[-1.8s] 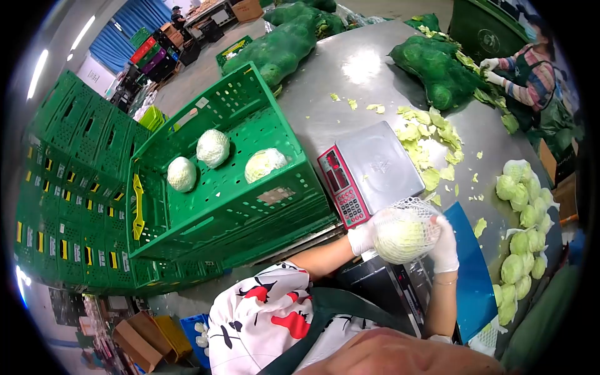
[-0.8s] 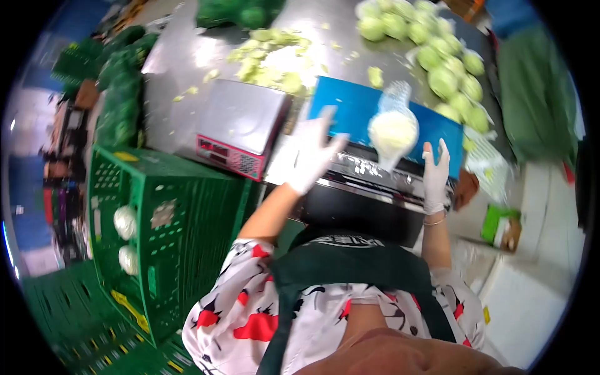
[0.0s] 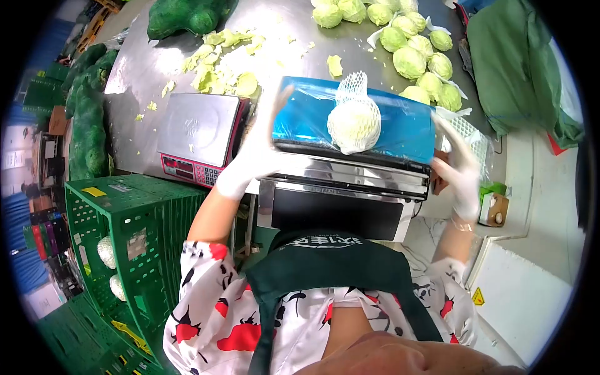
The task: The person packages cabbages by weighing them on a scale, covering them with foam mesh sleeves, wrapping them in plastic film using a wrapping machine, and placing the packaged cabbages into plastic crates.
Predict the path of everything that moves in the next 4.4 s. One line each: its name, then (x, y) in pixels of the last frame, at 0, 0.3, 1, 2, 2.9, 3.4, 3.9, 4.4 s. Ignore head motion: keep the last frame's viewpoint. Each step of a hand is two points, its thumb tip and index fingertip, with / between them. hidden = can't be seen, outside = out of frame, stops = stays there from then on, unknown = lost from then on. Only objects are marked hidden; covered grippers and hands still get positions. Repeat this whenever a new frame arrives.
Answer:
pale green cabbage: (354, 124) (353, 119) (332, 220) (324, 253) (69, 276) hidden hidden hidden
pale green cabbage: (327, 15) (327, 15) (327, 15) (327, 15) (327, 15) (327, 15) (330, 16) (250, 45)
white foam mesh sleeve: (354, 116) (353, 115) (331, 219) (323, 254) (69, 278) hidden hidden hidden
white foam mesh sleeve: hidden (462, 143) (462, 143) (462, 143) (462, 143) (471, 136) (480, 124) (484, 144)
clear plastic film sheet: (356, 122) (353, 126) (333, 212) (327, 248) (69, 273) hidden hidden hidden
left hand: (313, 167)/(289, 85) (347, 147)/(339, 98) (308, 224)/(320, 228) (309, 229)/(317, 211) (67, 276)/(53, 293) (250, 54)/(236, 38) (336, 8)/(316, 16) (250, 41)/(238, 39)
right hand: (421, 177)/(425, 136) (359, 143)/(365, 99) (356, 227)/(345, 229) (312, 250)/(301, 242) (456, 152)/(457, 148) (450, 142)/(450, 140) (481, 121)/(484, 108) (485, 98)/(484, 98)

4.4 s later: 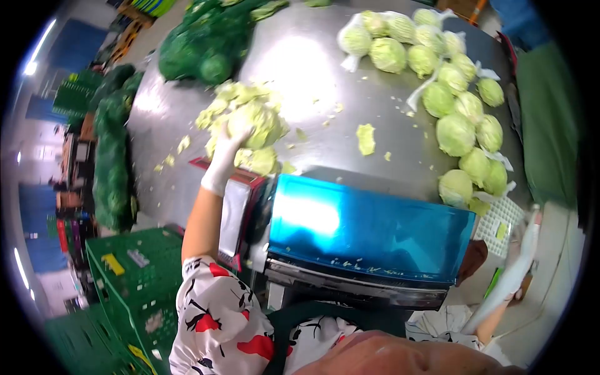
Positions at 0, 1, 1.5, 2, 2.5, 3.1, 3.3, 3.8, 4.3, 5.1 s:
pale green cabbage: (257, 126) (170, 232) (170, 232) (206, 209) (250, 255) (376, 274) (376, 274) (376, 274) (368, 283) (334, 329)
white foam mesh sleeve: (514, 272) (268, 326) (216, 284) (212, 196) (259, 237) (378, 263) (378, 263) (378, 263) (368, 281) (335, 329)
clear plastic film sheet: hidden hidden hidden hidden hidden hidden (349, 301) (347, 369) (365, 291) (333, 331)
left hand: (253, 128)/(243, 115) (205, 314)/(215, 315) (181, 288)/(192, 281) (188, 197)/(200, 188) (232, 233)/(251, 218) (331, 275)/(321, 244) (293, 277)/(273, 259) (268, 369)/(275, 328) (358, 303)/(360, 255) (291, 328)/(299, 320)
right hand: (535, 219)/(533, 213) (256, 312)/(252, 305) (231, 268)/(231, 260) (209, 173)/(222, 174) (300, 236)/(299, 209) (385, 294)/(404, 276) (412, 302)/(439, 298) outside (374, 307)/(388, 268) (372, 345)/(371, 340)

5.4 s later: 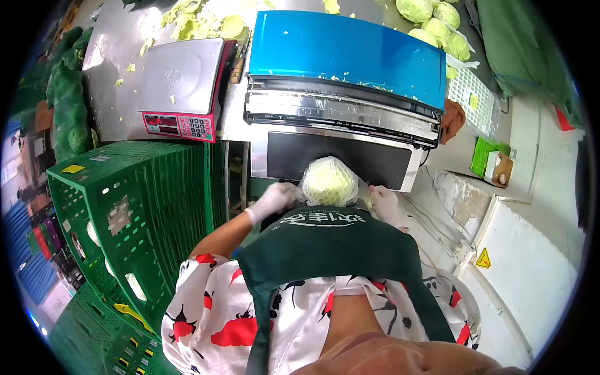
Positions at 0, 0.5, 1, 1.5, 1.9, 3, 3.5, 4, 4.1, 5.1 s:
pale green cabbage: (329, 183) (344, 208) (229, 226) hidden hidden hidden hidden hidden hidden hidden
large pale green cabbage: (414, 7) (414, 7) (414, 7) (414, 7) (414, 7) (384, 16) (363, 53) (363, 53) (363, 53) (352, 59)
white foam mesh sleeve: (329, 183) (344, 208) (231, 222) hidden hidden hidden hidden hidden hidden hidden
white foam mesh sleeve: (461, 64) (461, 64) (461, 64) (461, 64) (461, 64) (483, 142) (442, 154) (379, 104) (351, 170) (353, 52)
clear plastic film sheet: (329, 185) (342, 206) (228, 227) hidden hidden hidden hidden hidden hidden hidden
left hand: (297, 187)/(299, 190) (324, 176)/(328, 166) (193, 220)/(209, 192) (68, 229)/(54, 223) outside (396, 1)/outside (409, 83)/(420, 30) (346, 80)/(360, 82) (341, 114)/(360, 120) (323, 17)/(343, 26)
right hand: (373, 190)/(371, 192) (328, 194)/(318, 187) (365, 147)/(362, 125) (445, 104)/(445, 95) (455, 60)/(455, 56) (502, 83)/(494, 79) (429, 62)/(438, 47) (407, 125)/(398, 113) (389, 176)/(372, 165) (403, 33)/(385, 48)

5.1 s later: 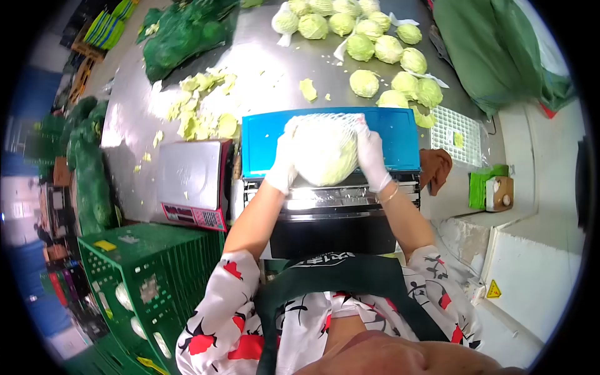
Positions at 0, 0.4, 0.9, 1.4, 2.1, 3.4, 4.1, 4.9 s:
large pale green cabbage: (324, 150) (306, 165) (332, 153) (338, 150) (338, 131) (327, 257) (330, 286) (118, 306)
white foam mesh sleeve: (325, 142) (313, 164) (332, 148) (338, 148) (337, 129) (327, 257) (330, 286) (118, 307)
clear plastic film sheet: hidden hidden hidden (321, 200) (334, 148) (322, 259) (318, 296) (118, 307)
left hand: (290, 121)/(311, 123) (292, 147)/(314, 138) (268, 116)/(270, 102) (273, 199)/(265, 184) (330, 163)/(317, 107) (274, 254)/(280, 250) (314, 252)/(317, 228) (96, 310)/(86, 313)
right hand: (359, 117)/(350, 133) (355, 129)/(340, 130) (338, 165)/(358, 133) (375, 193)/(378, 183) (344, 161)/(348, 112) (380, 255)/(377, 261) (313, 258)/(304, 248) (370, 204)/(361, 197)

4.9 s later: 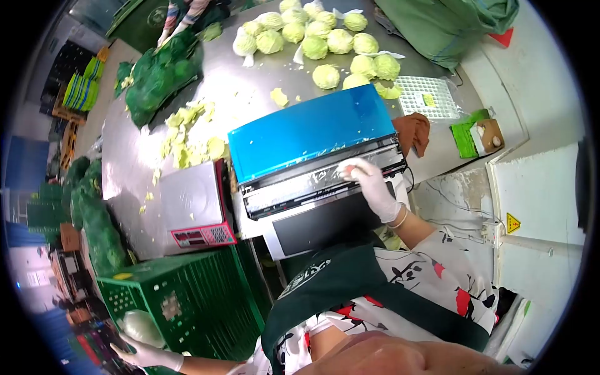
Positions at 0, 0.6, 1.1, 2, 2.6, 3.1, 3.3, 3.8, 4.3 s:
pale green cabbage: (356, 83) (356, 83) (347, 65) (186, 200) (178, 200) (250, 139) (297, 130) (299, 139) (299, 139)
white foam mesh sleeve: (382, 54) (382, 54) (382, 54) (318, 42) (330, 81) (301, 112) (356, 135) (345, 185) (327, 186)
left hand: (117, 333)/(109, 339) (328, 77)/(320, 63) (355, 73)/(340, 58) (175, 199)/(159, 211) (184, 206)/(151, 212) (263, 152)/(228, 129) (310, 146)/(279, 113) (308, 168)/(310, 159) (296, 200)/(312, 195)
right hand: (354, 168)/(343, 164) (368, 81)/(371, 85) (354, 61)/(353, 64) (311, 44)/(310, 39) (295, 70)/(286, 67) (308, 63)/(292, 55) (325, 78)/(313, 82) (330, 133)/(326, 136) (354, 153)/(337, 160)

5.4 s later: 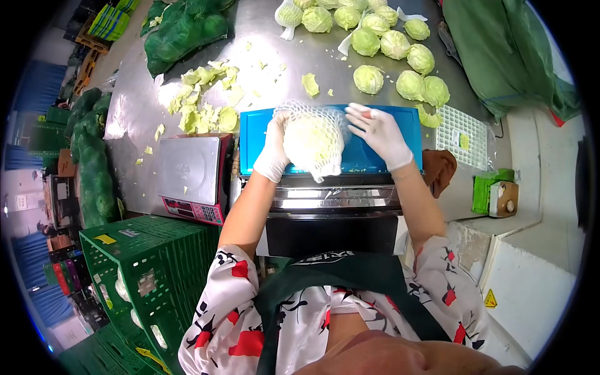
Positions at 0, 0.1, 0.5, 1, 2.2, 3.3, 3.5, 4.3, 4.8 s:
pale green cabbage: (312, 141) (316, 146) (326, 160) (326, 160) (326, 243) (314, 274) (281, 277) (112, 283) (112, 283)
white foam mesh sleeve: (314, 137) (316, 145) (327, 156) (327, 156) (326, 243) (314, 274) (281, 277) (112, 283) (112, 283)
clear plastic film sheet: hidden hidden (316, 201) (319, 227) (324, 239) (314, 274) (281, 277) (112, 283) (112, 283)
left hand: (293, 116)/(314, 111) (295, 117)/(315, 109) (253, 172)/(239, 155) (251, 233)/(256, 230) (301, 247)/(315, 247) (295, 256)/(303, 236) (240, 285)/(281, 270) (123, 224)/(99, 215) (309, 70)/(284, 39)
right hand: (365, 114)/(351, 108) (353, 137)/(352, 117) (356, 172)/(377, 147) (394, 238)/(388, 231) (343, 246)/(334, 244) (304, 261)/(298, 254) (333, 237)/(332, 223) (347, 138)/(344, 129) (327, 110)/(334, 101)

